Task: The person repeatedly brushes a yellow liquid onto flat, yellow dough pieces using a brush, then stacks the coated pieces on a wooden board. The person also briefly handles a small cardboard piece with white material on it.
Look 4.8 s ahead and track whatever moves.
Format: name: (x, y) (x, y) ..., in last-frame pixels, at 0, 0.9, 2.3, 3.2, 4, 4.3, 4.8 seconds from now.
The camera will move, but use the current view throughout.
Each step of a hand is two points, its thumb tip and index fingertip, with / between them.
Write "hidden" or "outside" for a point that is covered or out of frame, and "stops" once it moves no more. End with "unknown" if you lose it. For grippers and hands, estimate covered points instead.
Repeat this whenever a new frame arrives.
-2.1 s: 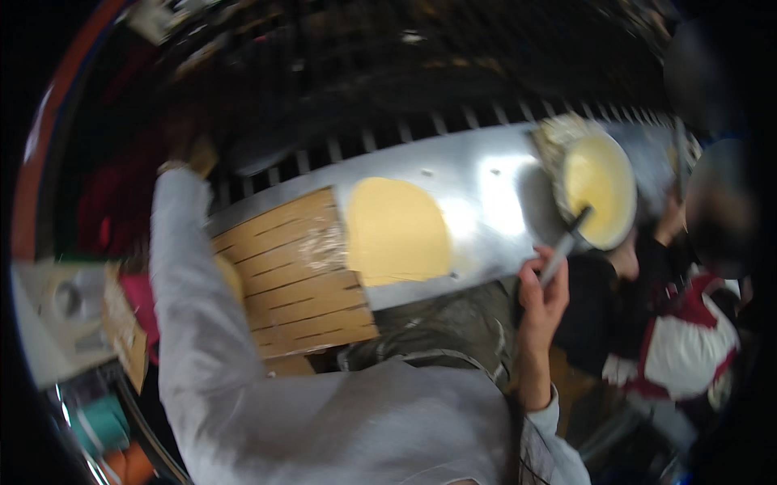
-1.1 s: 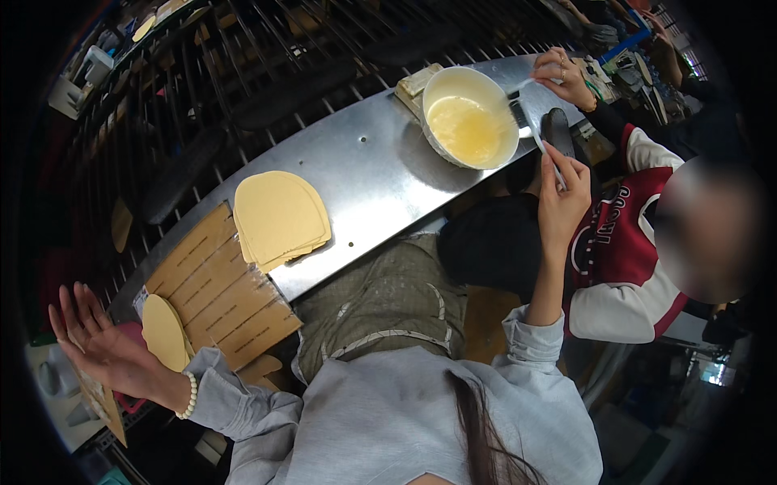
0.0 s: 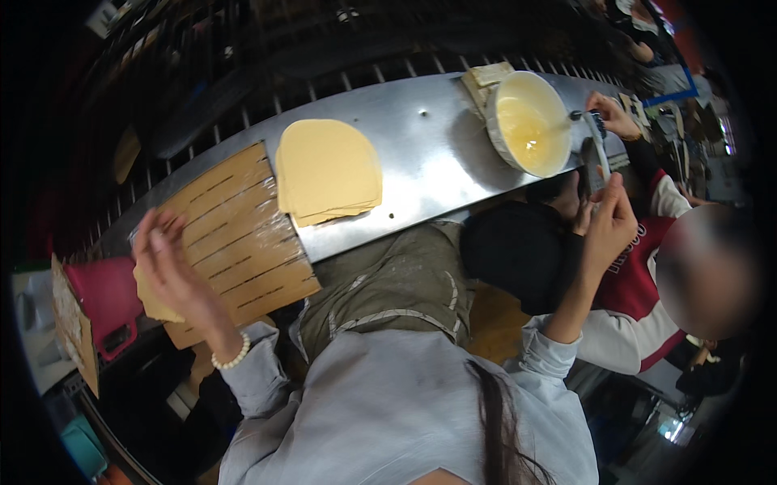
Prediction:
toothbrush with black bristles: (599, 148) (330, 149) (378, 222) (407, 185) (339, 111) (353, 144) (388, 143)
left hand: (158, 233)/(160, 209) (329, 235)/(305, 209) (319, 228)/(301, 208) stops
right hand: (608, 178)/(592, 185) (367, 148)/(357, 138) (402, 209)/(395, 197) (426, 183)/(423, 174) (368, 107)/(365, 101) (377, 132)/(373, 126) (403, 133)/(402, 125)

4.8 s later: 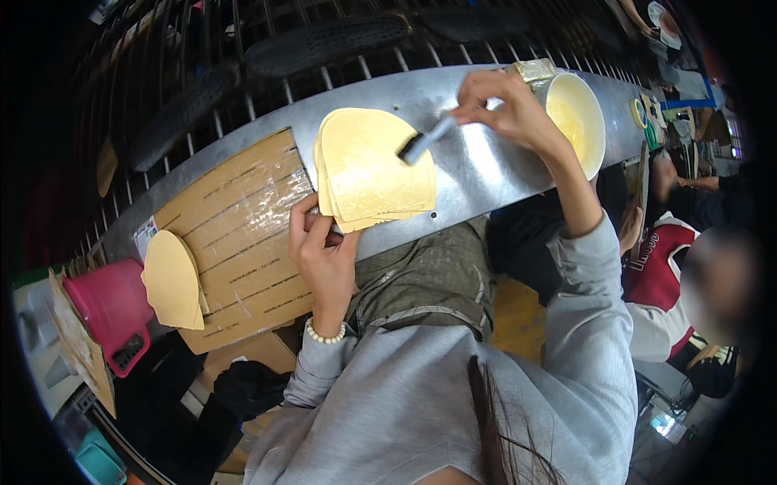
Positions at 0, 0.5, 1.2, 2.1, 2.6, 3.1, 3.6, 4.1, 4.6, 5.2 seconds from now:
toothbrush with black bristles: (437, 131) (381, 102) (392, 196) (489, 149) (486, 164) (489, 165) (509, 143) (484, 118) (539, 153) (598, 193)
flat rounded yellow piece: (378, 165) (372, 167) (375, 157) (375, 161) (374, 159) (375, 158) (306, 175) (366, 147) (157, 112) (166, 108)
left hand: (359, 218)/(341, 201) (354, 217)/(338, 199) (359, 217)/(339, 200) (377, 239)/(261, 171) (420, 203)/(294, 155) (421, 200)/(300, 151) (411, 245)/(278, 183) (397, 221)/(249, 166) (224, 125)/(110, 95) (189, 99)/(137, 88)
right hand: (454, 121)/(452, 113) (417, 93)/(410, 89) (428, 182)/(420, 174) (461, 184)/(439, 173) (451, 196)/(424, 183) (449, 201)/(420, 190) (447, 188)/(437, 155) (411, 153)/(400, 139) (442, 197)/(446, 138) (543, 196)/(544, 181)

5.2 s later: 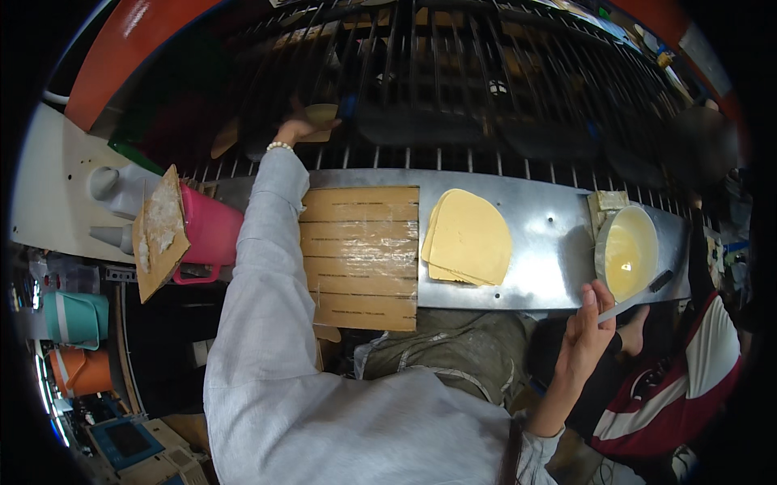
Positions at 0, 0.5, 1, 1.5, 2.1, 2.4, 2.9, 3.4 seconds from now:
toothbrush with black bristles: (631, 299) (662, 271) (630, 270) (671, 269) (696, 280) (687, 275) (495, 223) (485, 206)
flat rounded yellow piece: (316, 121) (297, 129) stops
left hand: (336, 124)/(295, 91) (327, 61)/(316, 43) (330, 103)/(349, 95) (325, 128)/(306, 103) (309, 166)/(294, 140) (327, 182)/(311, 156) (459, 289)/(413, 217) (457, 277)/(434, 223)
right hand: (586, 294)/(590, 284) (652, 299)/(649, 287) (639, 285)/(640, 276) (674, 284)/(662, 291) (697, 304)/(690, 304) (696, 289)/(675, 307) (514, 237)/(512, 222) (504, 215)/(501, 201)

